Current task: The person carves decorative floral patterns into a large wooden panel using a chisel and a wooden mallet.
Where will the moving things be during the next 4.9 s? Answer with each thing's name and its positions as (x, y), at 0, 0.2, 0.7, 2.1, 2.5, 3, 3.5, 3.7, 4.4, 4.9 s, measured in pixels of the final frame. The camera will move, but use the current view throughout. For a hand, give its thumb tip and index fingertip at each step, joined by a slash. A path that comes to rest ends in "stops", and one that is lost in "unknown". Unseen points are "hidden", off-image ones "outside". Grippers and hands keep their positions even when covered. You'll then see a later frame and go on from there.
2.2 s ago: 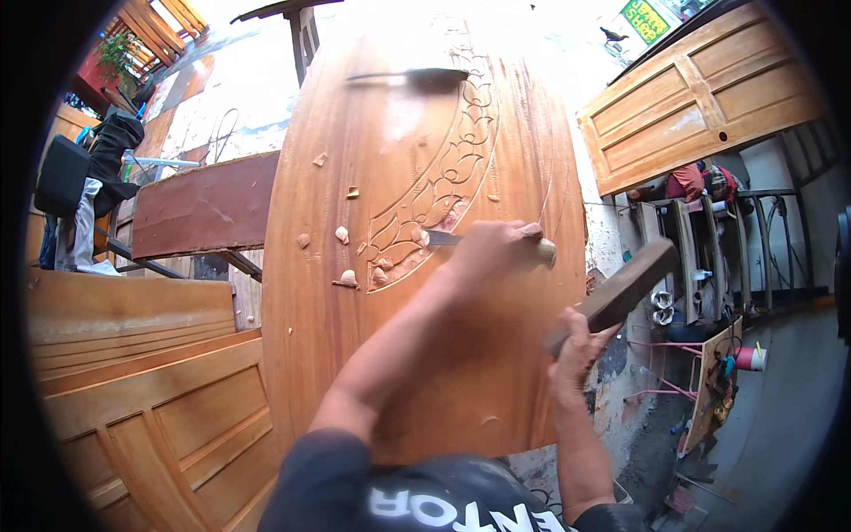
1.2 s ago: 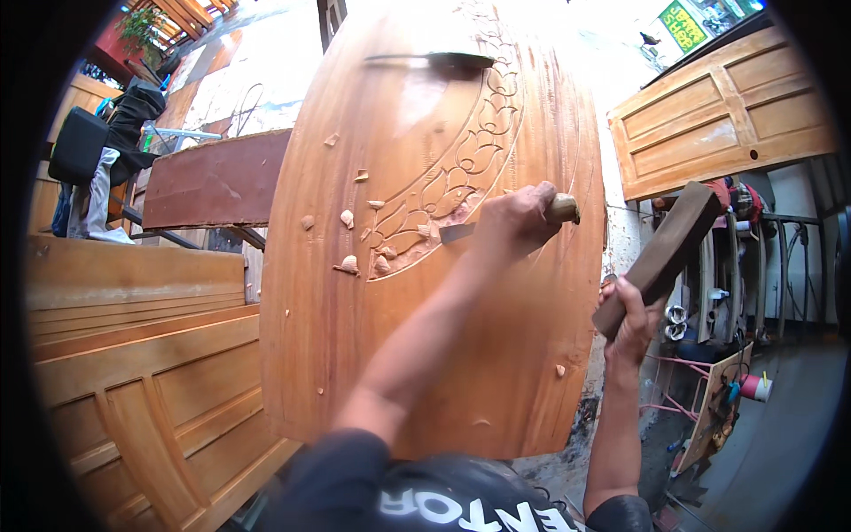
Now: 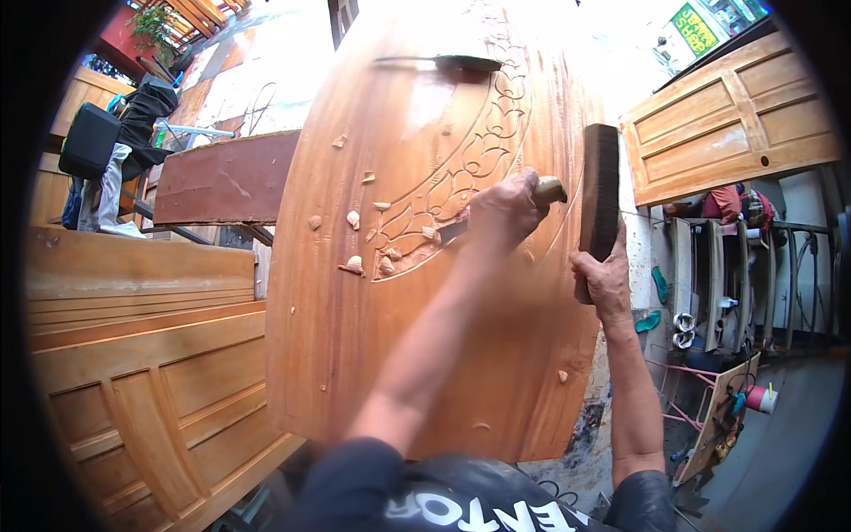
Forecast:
flat chisel with wooden handle: (503, 210) (445, 161) (400, 248) (485, 289) (524, 208) (528, 195) (519, 192) (525, 193) (517, 185) (523, 212)
dark wooden block mallet: (598, 210) (585, 215) (609, 265) (606, 263) (619, 276) (656, 283) (600, 247) (593, 246) (587, 230) (602, 290)
left hand: (544, 194)/(531, 188) (503, 135)/(492, 123) (440, 229)/(428, 188) (534, 291)/(536, 271) (571, 237)/(563, 218) (570, 220)/(556, 199) (570, 214)/(551, 198) (572, 212)/(555, 195) (567, 201)/(552, 187) (574, 223)/(556, 213)
right hand: (573, 259)/(598, 206) (567, 269)/(593, 212) (576, 299)/(579, 286) (576, 295)/(580, 281) (586, 303)/(597, 288) (606, 287)/(635, 277) (570, 280)/(614, 255) (572, 274)/(619, 258) (555, 269)/(608, 238) (552, 314)/(602, 291)

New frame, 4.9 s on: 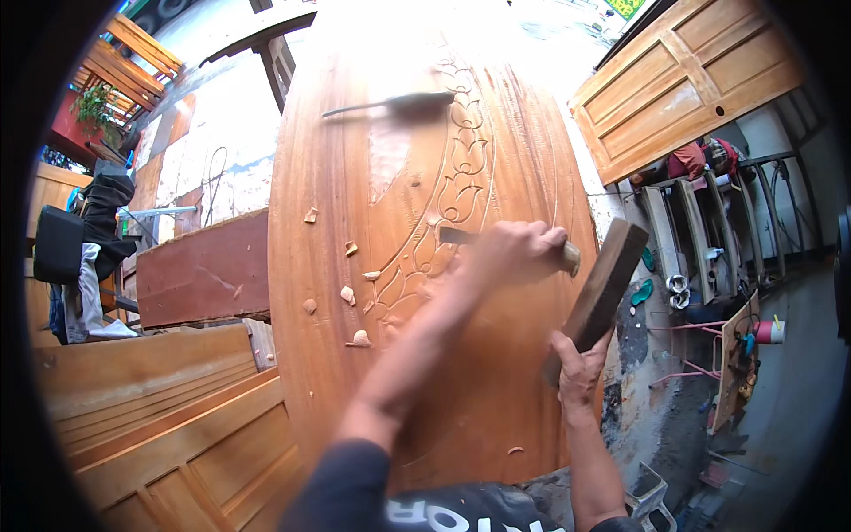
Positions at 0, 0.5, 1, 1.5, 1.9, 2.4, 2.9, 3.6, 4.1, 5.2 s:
flat chisel with wooden handle: (509, 246) (504, 221) (499, 223) (490, 227) (485, 249) (437, 315) (411, 310) (419, 311) (483, 292) (435, 148)
dark wooden block mallet: (598, 299) (648, 277) (631, 260) (586, 258) (593, 286) (610, 304) (605, 329) (642, 297) (635, 219) (502, 24)
left hand: (560, 245)/(541, 240) (553, 227)/(534, 217) (547, 229)/(533, 219) (538, 234)/(522, 226) (530, 239)/(521, 234) (486, 298)/(475, 264) (448, 282)/(426, 261) (449, 271)/(418, 270) (498, 243)/(470, 233) (451, 109)/(417, 103)
right hand: (557, 334)/(598, 299) (602, 297)/(631, 277) (583, 288)/(622, 257) (552, 303)/(597, 259) (551, 326)/(592, 292) (575, 333)/(581, 314) (583, 382)/(595, 342) (637, 337)/(639, 323) (641, 258)/(639, 241) (520, 67)/(507, 44)

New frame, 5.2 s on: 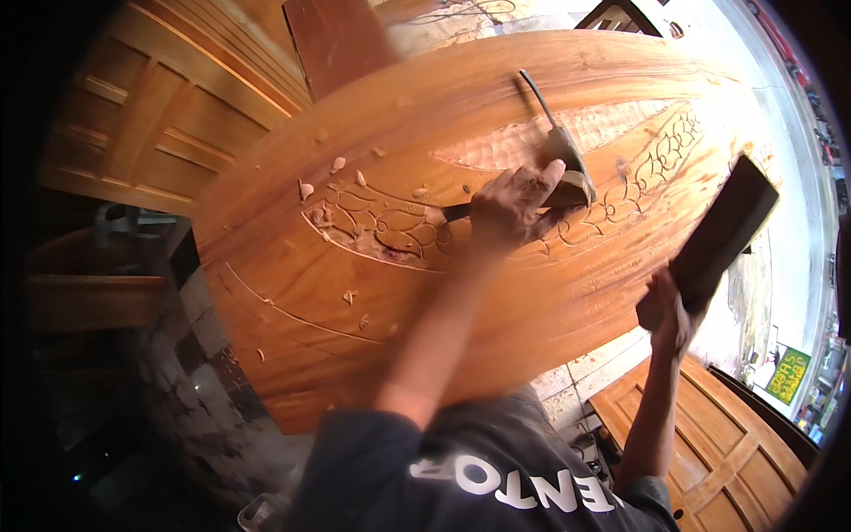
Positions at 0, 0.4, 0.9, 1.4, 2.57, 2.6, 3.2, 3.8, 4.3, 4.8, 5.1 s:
flat chisel with wooden handle: (519, 201) (508, 191) (495, 176) (494, 182) (372, 144) (370, 139) (423, 132) (422, 140) (424, 138) (400, 134) (412, 131)
dark wooden block mallet: (709, 243) (641, 168) (605, 145) (617, 148) (645, 253) (644, 246) (651, 112) (475, 77) (538, 44) (498, 67) (539, 58)
left hand: (575, 207)/(563, 163) (572, 194)/(549, 148) (548, 154)/(516, 117) (549, 164)/(521, 120) (356, 89)/(375, 82) (352, 86)/(374, 81) (444, 88)/(444, 87) (448, 93)/(451, 89) (450, 101)/(450, 91) (407, 92)/(424, 82) (427, 83)/(425, 90)
right hand: (660, 278)/(688, 257) (615, 220)/(648, 178) (605, 200)/(616, 148) (595, 202)/(616, 152) (599, 303)/(617, 280) (597, 298)/(616, 273) (598, 138)/(633, 118) (525, 115)/(497, 58) (512, 76)/(514, 27) (538, 131)/(519, 61) (533, 103)/(551, 37)

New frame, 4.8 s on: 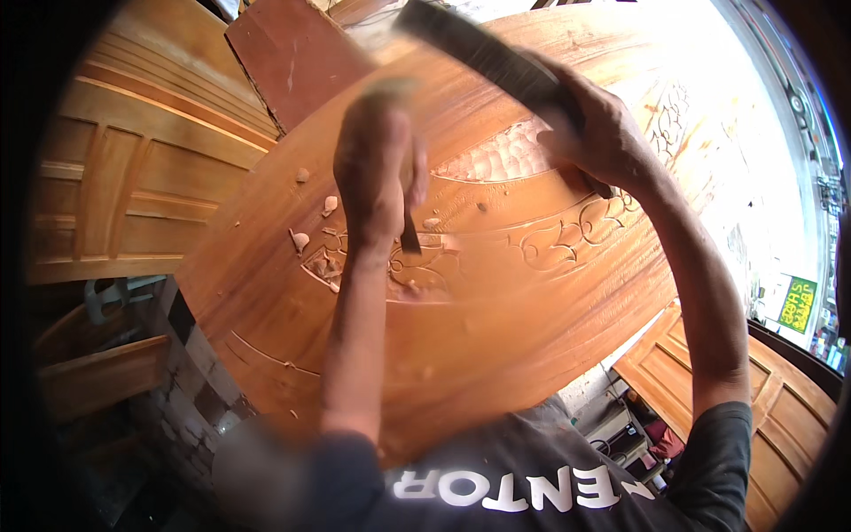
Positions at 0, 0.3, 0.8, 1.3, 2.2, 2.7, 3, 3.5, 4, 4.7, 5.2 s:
flat chisel with wooden handle: (400, 166) (409, 156) (425, 158) (428, 160) (429, 156) (433, 163) (424, 170) (436, 167) (400, 241) (356, 254) (464, 335)
dark wooden block mallet: (495, 64) (542, 49) (547, 9) (463, 64) (579, 33) (467, 70) (454, 65) (483, 43) (613, 197) (625, 230) (610, 240)
left hand: (400, 115)/(414, 96) (418, 96)/(413, 104) (435, 103)/(437, 96) (449, 115)/(448, 98) (445, 99)/(445, 92) (447, 113)/(449, 100) (429, 110)/(433, 96) (457, 125)/(452, 106) (422, 231)/(394, 184) (373, 252)/(331, 213) (521, 317)/(514, 282)
right hand: (549, 131)/(520, 54) (542, 102)/(553, 23) (522, 55)/(512, 2) (534, 96)/(487, 37) (539, 77)/(539, 1) (532, 116)/(499, 47) (528, 117)/(488, 37) (534, 110)/(495, 32) (584, 261)/(616, 207) (584, 286)/(615, 246) (576, 300)/(614, 251)

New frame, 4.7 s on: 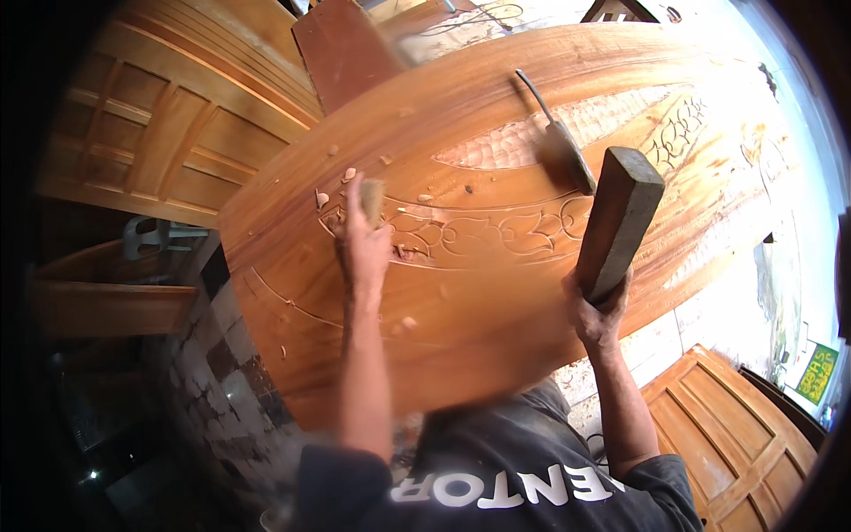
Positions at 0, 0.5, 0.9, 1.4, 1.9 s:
flat chisel with wooden handle: (367, 215) (432, 289) (474, 294) (505, 285) (514, 223)
dark wooden block mallet: (614, 233) (599, 241) (638, 347) (601, 393) (667, 333)
left hand: (382, 217)/(353, 179) (488, 287)/(483, 251) (521, 320)/(543, 302) (550, 311)/(563, 303) (559, 224)/(563, 209)
right hand: (566, 281)/(604, 248) (559, 296)/(602, 252) (566, 378)/(589, 363) (530, 411)/(560, 395) (595, 361)/(625, 340)

